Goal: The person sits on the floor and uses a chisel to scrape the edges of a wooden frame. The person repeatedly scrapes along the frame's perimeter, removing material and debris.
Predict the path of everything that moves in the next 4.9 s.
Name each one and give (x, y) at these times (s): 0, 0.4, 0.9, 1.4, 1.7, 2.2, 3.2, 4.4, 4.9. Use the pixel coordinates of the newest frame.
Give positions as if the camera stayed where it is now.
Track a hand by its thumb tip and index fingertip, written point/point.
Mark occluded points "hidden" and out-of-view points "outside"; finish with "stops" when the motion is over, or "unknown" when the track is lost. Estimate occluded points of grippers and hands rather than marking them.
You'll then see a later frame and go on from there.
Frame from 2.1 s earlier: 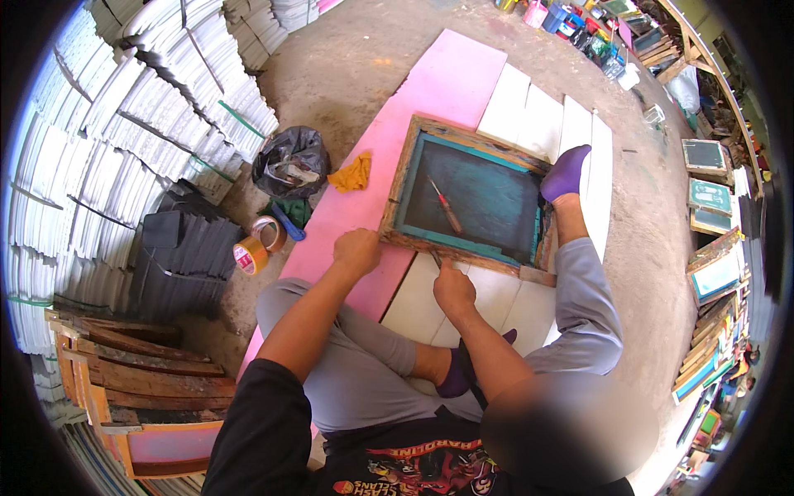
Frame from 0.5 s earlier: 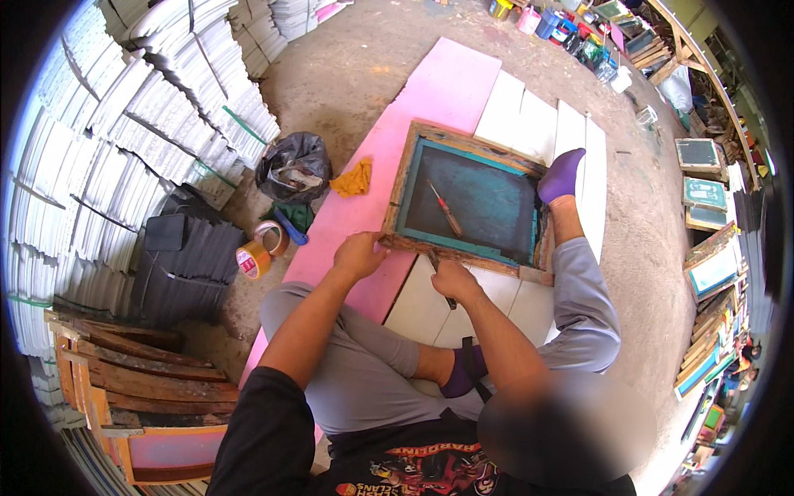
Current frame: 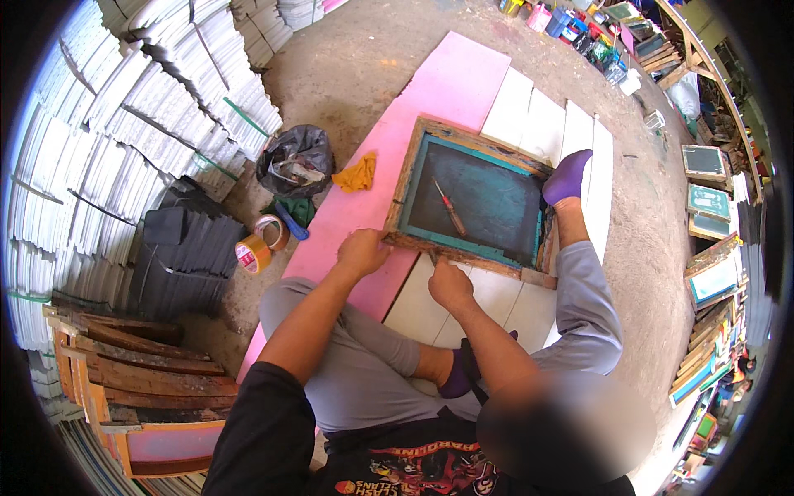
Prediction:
black pliers: (437, 264) (434, 265) (436, 265) (435, 268) (427, 278) (441, 268) (438, 271) (370, 274) (376, 281)
left hand: (390, 250)/(385, 237) (387, 249)/(384, 234) (385, 242)/(379, 244) (386, 237)/(380, 245) (385, 239)/(380, 244) (388, 241)/(382, 246) (385, 253)/(380, 245) (358, 246)/(352, 253) (372, 264)/(370, 259)
right hand: (441, 274)/(443, 270) (434, 276)/(441, 269) (436, 277)/(443, 268) (429, 279)/(436, 275) (418, 277)/(419, 277) (441, 280)/(448, 271) (439, 285)/(442, 274) (359, 270)/(364, 285) (366, 285)/(375, 294)

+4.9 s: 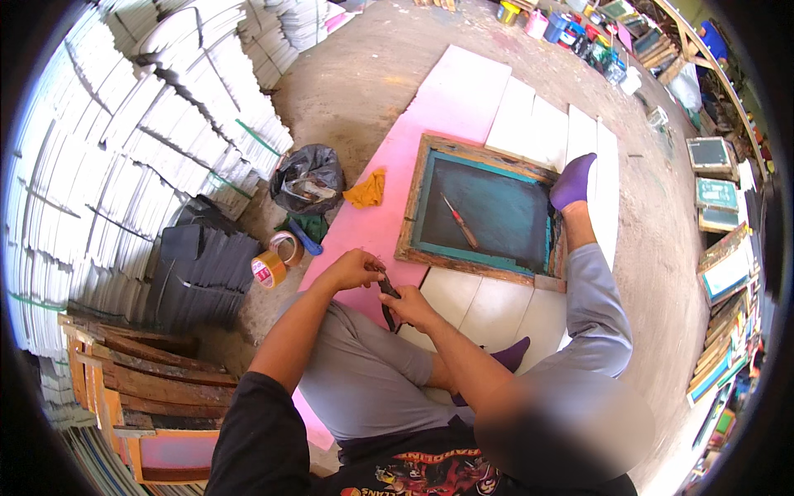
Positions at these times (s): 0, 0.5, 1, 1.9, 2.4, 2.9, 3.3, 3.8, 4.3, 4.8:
black pliers: (388, 294) (410, 295) (464, 295) (448, 275) (447, 277) (449, 282) (407, 289) (422, 285) (444, 273) (442, 273)
left hand: (383, 277)/(382, 273) (391, 265)/(387, 255) (435, 311)/(441, 265) (426, 310)/(427, 266) (427, 308)/(426, 266) (424, 295)/(425, 264) (389, 279)/(390, 273) (364, 277)/(359, 271) (376, 285)/(367, 273) (388, 285)/(374, 279)
right hand: (379, 298)/(388, 307) (402, 298)/(402, 309) (456, 295)/(458, 307) (449, 287)/(457, 289) (453, 286)/(456, 286) (446, 292)/(454, 289) (406, 302)/(416, 297) (419, 297)/(428, 296) (447, 284)/(450, 282) (448, 283)/(452, 281)

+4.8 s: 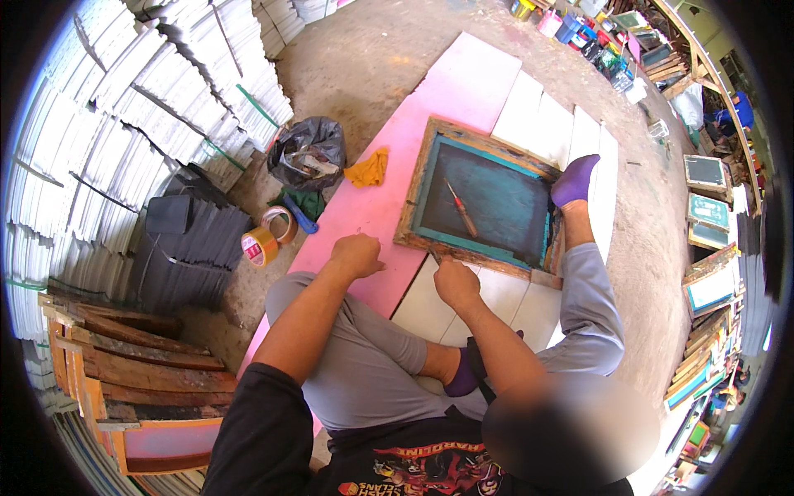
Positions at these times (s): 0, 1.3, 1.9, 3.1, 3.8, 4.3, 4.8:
black pliers: (439, 260) (388, 274) (396, 278) (432, 260) stops
left hand: (383, 269)/(369, 262) (380, 247)/(375, 257) (360, 245)/(345, 247) (389, 257)/(380, 251) (390, 255)/(386, 247) (393, 253)/(391, 238) (392, 254)/(391, 238)
right hand: (445, 271)/(449, 269) (378, 279)/(386, 283) (387, 285)/(391, 287) (437, 270)/(438, 270) (428, 271)/(437, 268) (435, 264)/(443, 263) (437, 272)/(439, 268)

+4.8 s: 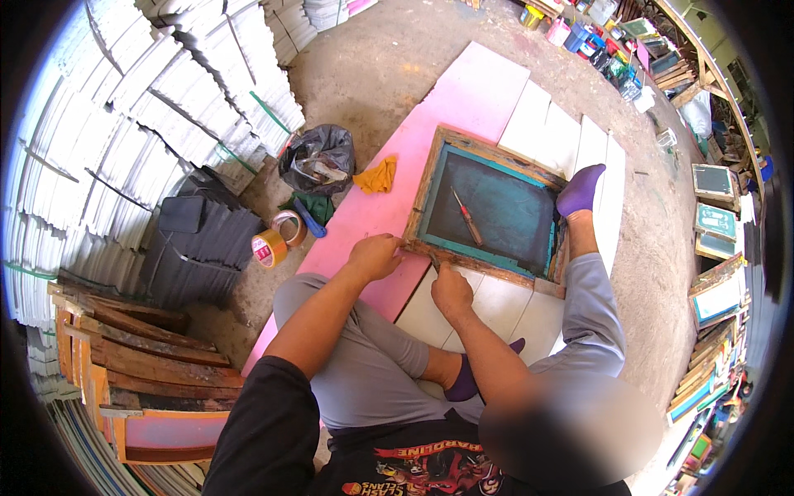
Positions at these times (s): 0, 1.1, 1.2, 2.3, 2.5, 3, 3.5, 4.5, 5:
black pliers: (438, 265) (436, 275) (436, 274) (434, 267) (435, 274) (407, 274) (436, 261) (431, 268) (378, 279)
left hand: (399, 259)/(399, 244) (374, 263)/(370, 255) (378, 262)/(374, 254) (392, 262)/(397, 247) (394, 257)/(398, 242) (390, 262)/(389, 262) (372, 266)/(366, 255) (396, 259)/(397, 241) (372, 251)/(362, 258)
right hand: (444, 279)/(445, 274) (429, 283)/(440, 282) (430, 283)/(440, 282) (437, 280)/(442, 271) (432, 285)/(438, 273) (404, 288)/(416, 287) (433, 273)/(443, 271) (426, 279)/(436, 270) (370, 286)/(380, 286)

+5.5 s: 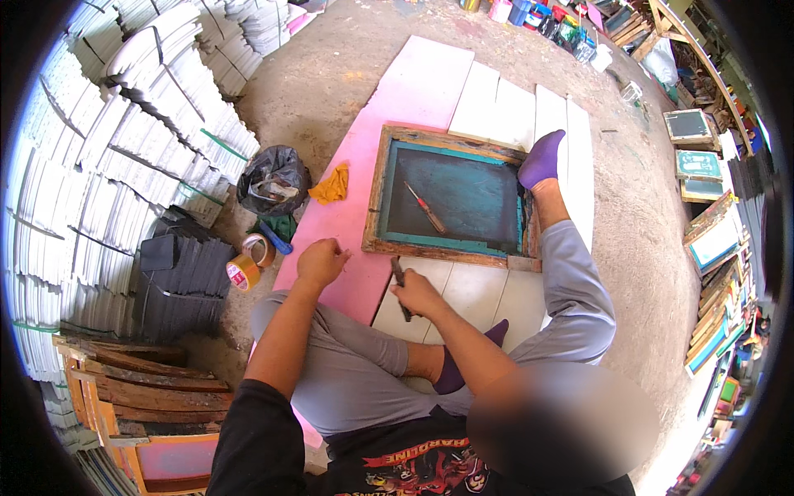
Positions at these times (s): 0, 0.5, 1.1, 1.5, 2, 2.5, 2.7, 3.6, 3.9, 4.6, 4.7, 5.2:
black pliers: (401, 280) (434, 272) (430, 268) (427, 266) (429, 268) (376, 284) (367, 288) (433, 269) (441, 270) stops
left hand: (349, 256)/(338, 252) (398, 278)/(402, 252) (398, 280)/(401, 254) (399, 280)/(401, 255) (398, 279)/(404, 252) (358, 272)/(355, 271) (344, 273)/(340, 272) (376, 269)/(372, 252) (379, 271)/(377, 252) (416, 283)/(426, 249) stops
right hand: (392, 286)/(404, 285) (426, 275)/(439, 285) (428, 278)/(435, 276) (430, 278)/(435, 273) (429, 282)/(435, 273) (377, 300)/(386, 290) (362, 301)/(375, 300) (426, 274)/(437, 276) (437, 275)/(445, 280) (442, 278)/(452, 281) (440, 280)/(450, 282) (443, 274)/(453, 271)

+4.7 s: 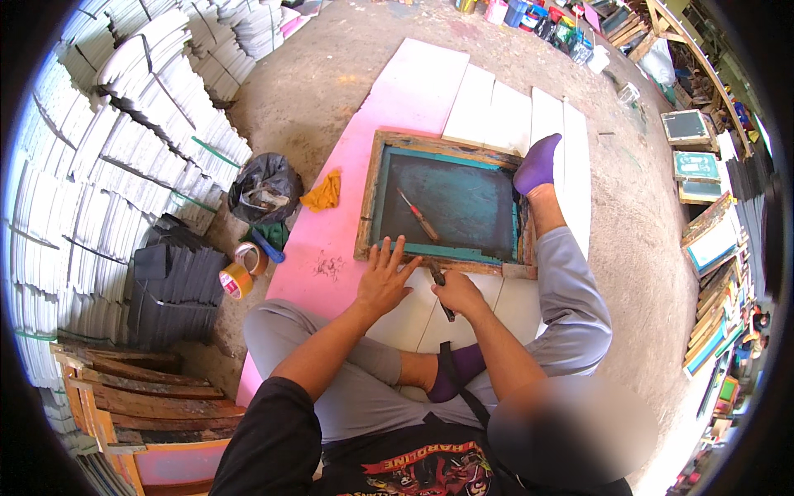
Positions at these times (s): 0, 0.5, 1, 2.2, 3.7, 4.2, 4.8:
black pliers: (440, 281) (441, 276) (453, 270) (440, 272) (440, 267) (441, 266) (433, 280)
left hand: (410, 290)/(420, 257) (412, 291)/(416, 258) (421, 288)/(417, 257) (412, 282)/(413, 260) (409, 275)/(414, 257) stops
right hand: (434, 288)/(445, 289) (437, 282)/(447, 279) (450, 270)/(453, 266) (445, 284)/(446, 278) (445, 278)/(447, 272) (445, 277)/(448, 270) (431, 290)/(438, 282)

